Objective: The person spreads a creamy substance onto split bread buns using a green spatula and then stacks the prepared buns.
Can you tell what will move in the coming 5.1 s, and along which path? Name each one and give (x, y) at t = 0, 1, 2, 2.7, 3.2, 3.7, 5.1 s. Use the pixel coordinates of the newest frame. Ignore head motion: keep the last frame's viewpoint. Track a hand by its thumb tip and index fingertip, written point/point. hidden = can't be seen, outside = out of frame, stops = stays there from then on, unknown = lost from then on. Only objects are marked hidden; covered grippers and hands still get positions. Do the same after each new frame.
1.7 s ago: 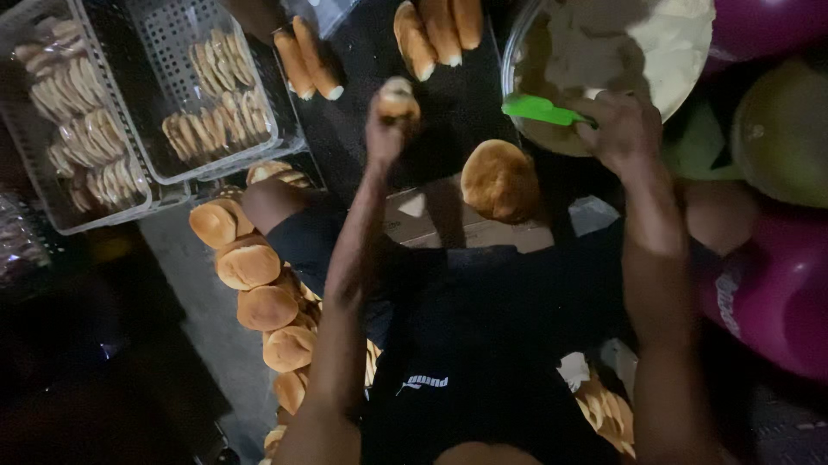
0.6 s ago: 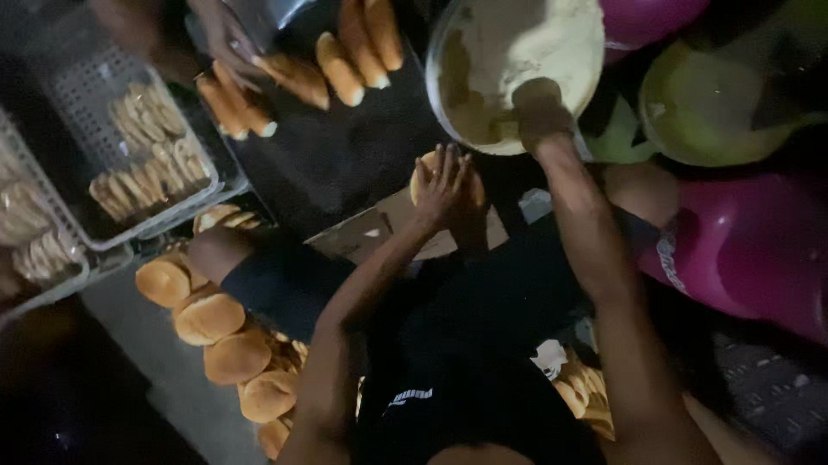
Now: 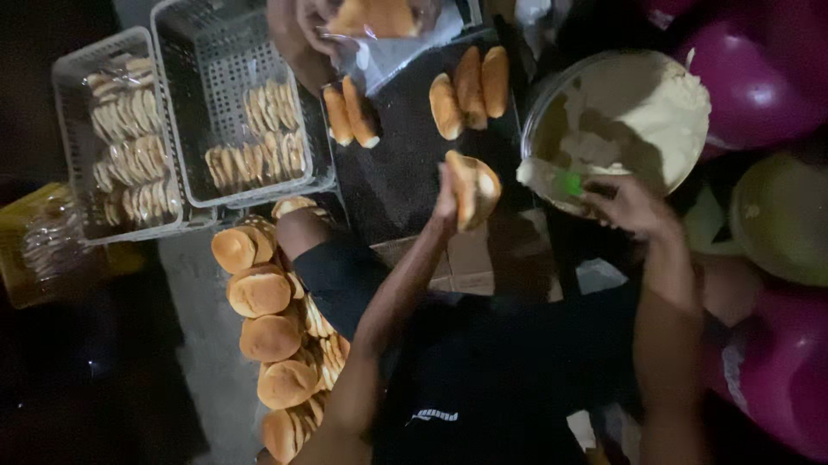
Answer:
green spatula: (563, 183) (494, 184) (561, 147) (611, 154) (671, 85) (609, 121) hidden
split bread bun: (472, 189) (453, 172) (404, 146) (403, 95) hidden hidden hidden
left hand: (462, 166)/(480, 158) (457, 172)/(471, 170) (401, 140)/(398, 132) (449, 229)/(447, 213) (457, 236)/(449, 208) (455, 242)/(450, 211) (456, 243)/(449, 207)
right hand: (585, 200)/(582, 184) (523, 189)/(515, 173) (594, 165)/(599, 145) (618, 157)/(616, 158) (686, 115)/(681, 122) (634, 125)/(641, 126) (665, 185)/(665, 178)

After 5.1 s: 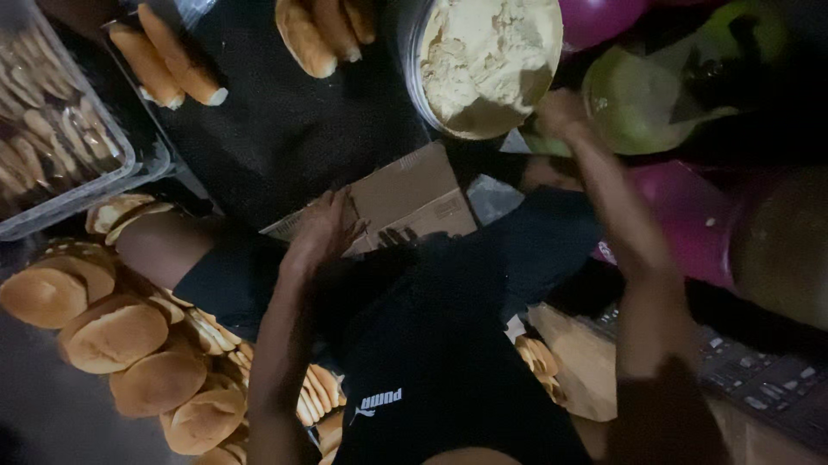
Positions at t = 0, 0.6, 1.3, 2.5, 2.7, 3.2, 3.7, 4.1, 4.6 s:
green spatula: hidden hidden hidden (476, 41) (475, 48) (471, 73) hidden hidden hidden
stack of bread buns: outside outside outside outside outside outside outside outside (254, 461)
left hand: (365, 224)/(345, 183) (363, 222)/(346, 183) (361, 220)/(342, 184) (362, 216)/(342, 181) (369, 217)/(352, 181) (145, 330)/(107, 328) (257, 429)/(265, 443) outside (265, 461)/(275, 436)
right hand: (545, 119)/(543, 111) (529, 109)/(533, 106) (520, 122)/(525, 114) (512, 63)/(516, 68) (557, 41)/(563, 35) (500, 73)/(509, 56) (423, 138)/(420, 106) (402, 187)/(390, 158) (385, 180)/(374, 154)

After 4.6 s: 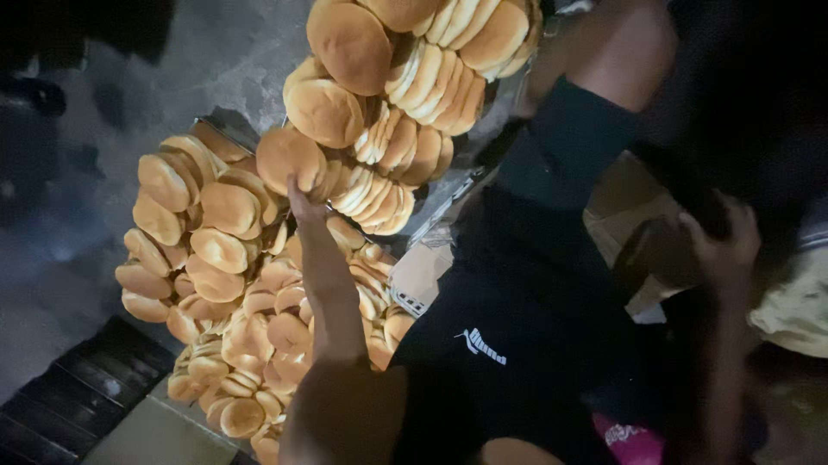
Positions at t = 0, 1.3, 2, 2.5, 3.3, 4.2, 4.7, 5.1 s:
stack of bread buns: (290, 160) (686, 181) (680, 142) stops
stack of bread buns: (323, 108) (323, 108) (344, 88) (402, 161) (731, 217) (741, 243) stops
stack of bread buns: (349, 46) (349, 46) (349, 46) (349, 46) (349, 46) (375, 21) (380, 43) (558, 173)
left hand: (290, 170)/(308, 166) (370, 60)/(332, 54) (326, 82)/(334, 79) (364, 124)/(357, 95) (672, 182)/(677, 139) (374, 17)/(366, 20) (366, 46)/(361, 38) (498, 163)/(510, 103)
right hand: (683, 217)/(716, 198) (656, 213)/(738, 193) (741, 222)/(808, 183) (685, 204)/(773, 144) (713, 228)/(761, 223) (733, 313)/outside (732, 268)/outside (607, 291)/(730, 222)

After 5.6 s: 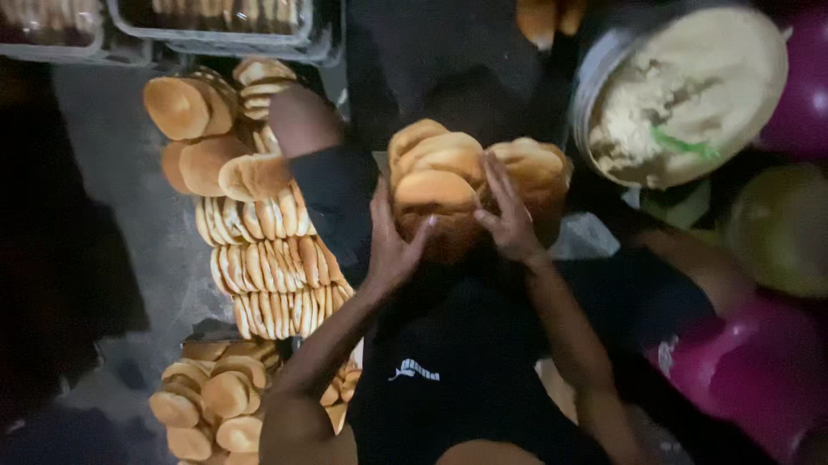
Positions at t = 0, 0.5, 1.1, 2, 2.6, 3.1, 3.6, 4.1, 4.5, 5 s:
stack of bread buns: (440, 196) (442, 205) (430, 200) (421, 203) (423, 195) stops
stack of bread buns: (213, 168) (213, 168) (192, 173) (200, 170) (186, 202) (610, 210) (505, 231) (516, 210) (511, 193) (516, 199)
stack of bread buns: (264, 88) (264, 88) (264, 88) (264, 88) (264, 88) (264, 88) (264, 88) (264, 88) (275, 100) (265, 108)
left hand: (435, 216)/(384, 169) (292, 201)/(271, 197) (201, 182)/(190, 193) (186, 178)/(203, 164) (251, 222)/(243, 192) (522, 242)/(518, 163) (250, 203)/(230, 192) (266, 116)/(275, 130) (260, 79)/(269, 88) (254, 93)/(250, 96)
right hand: (467, 213)/(487, 153) (442, 218)/(453, 157) (442, 206)/(449, 146) (431, 228)/(447, 157) (425, 259)/(464, 155) (572, 259)/(604, 189) (508, 238)/(556, 173) (546, 222)/(585, 174) (535, 207)/(574, 165) (539, 206)/(574, 163)

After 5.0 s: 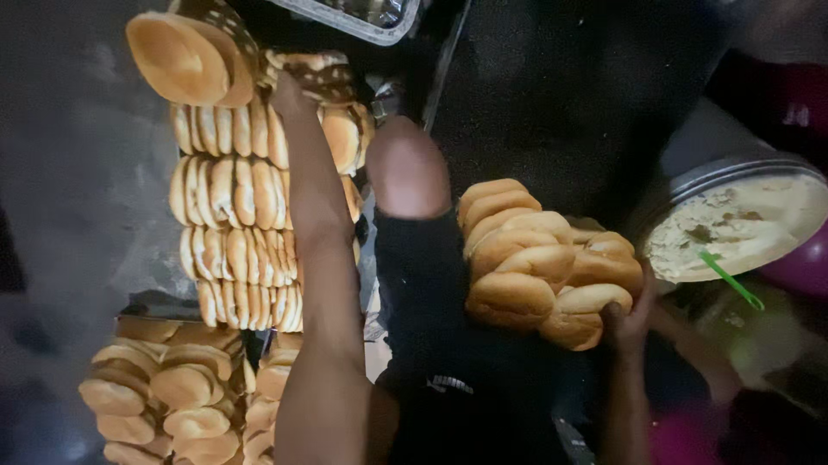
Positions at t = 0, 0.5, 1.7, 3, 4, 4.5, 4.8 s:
stack of bread buns: (591, 287) (576, 251) stops
stack of bread buns: (310, 74) (296, 195) (610, 326) (614, 338) (581, 307) stops
stack of bread buns: (189, 58) (189, 58) (188, 64) (525, 342) (474, 308) (463, 290) (463, 288)
stack of bread buns: (213, 19) (213, 19) (213, 19) (213, 19) (213, 19) outside (158, 18)
left hand: (285, 36)/(274, 33) (284, 205)/(253, 148) (191, 98)/(208, 98) (501, 362)/(465, 293) (211, 92)/(188, 90) outside outside/(143, 13)
right hand: (614, 303)/(646, 260) (645, 353)/(730, 318) (576, 332)/(670, 304) (574, 337)/(669, 308) (464, 340)/(472, 307) (458, 332)/(492, 294) (459, 332)/(489, 290)

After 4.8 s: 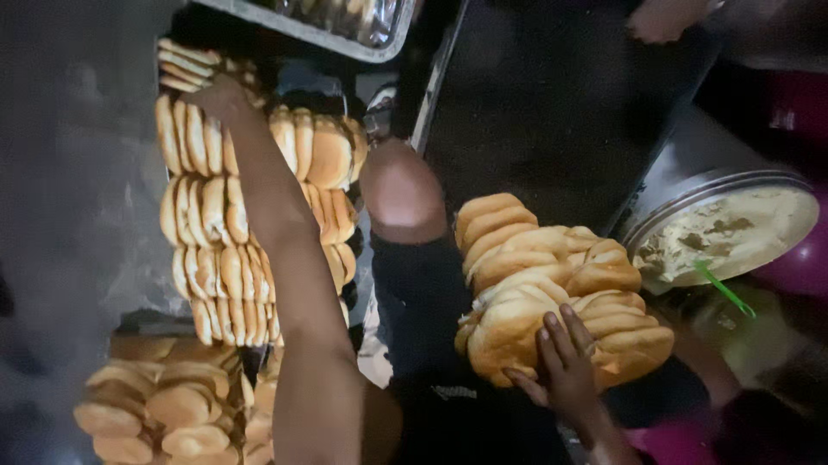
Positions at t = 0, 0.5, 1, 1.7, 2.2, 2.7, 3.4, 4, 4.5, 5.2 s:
green spatula: (722, 287) (722, 287) (722, 287) (722, 287) (695, 280) (668, 274) (661, 280) (678, 265) (640, 271) (768, 262)
stack of bread buns: (515, 329) (546, 356) (579, 388) (552, 380) stops
stack of bread buns: (197, 67) (295, 154) (613, 373) (611, 403) (641, 431) stops
split bread bun: hidden hidden hidden hidden (625, 337) (603, 287) (624, 247) (610, 233) (589, 214) (569, 62)
left hand: (205, 26)/(174, 55) (319, 268)/(285, 221) outside/(659, 392) (583, 442)/(637, 399) (648, 379)/(638, 308) (618, 283)/(617, 272) (614, 214)/(636, 217) (614, 183)/(646, 200) (603, 181)/(609, 192) (571, 91)/(575, 51)
right hand: (507, 369)/(541, 329) (594, 442)/(661, 342) (644, 429)/(665, 378) (616, 410)/(620, 360) (679, 290)/(715, 281) (674, 285)/(667, 280) (665, 296)/(649, 289) (682, 288)/(674, 282) (653, 295)/(668, 273) (755, 296)/(785, 282)

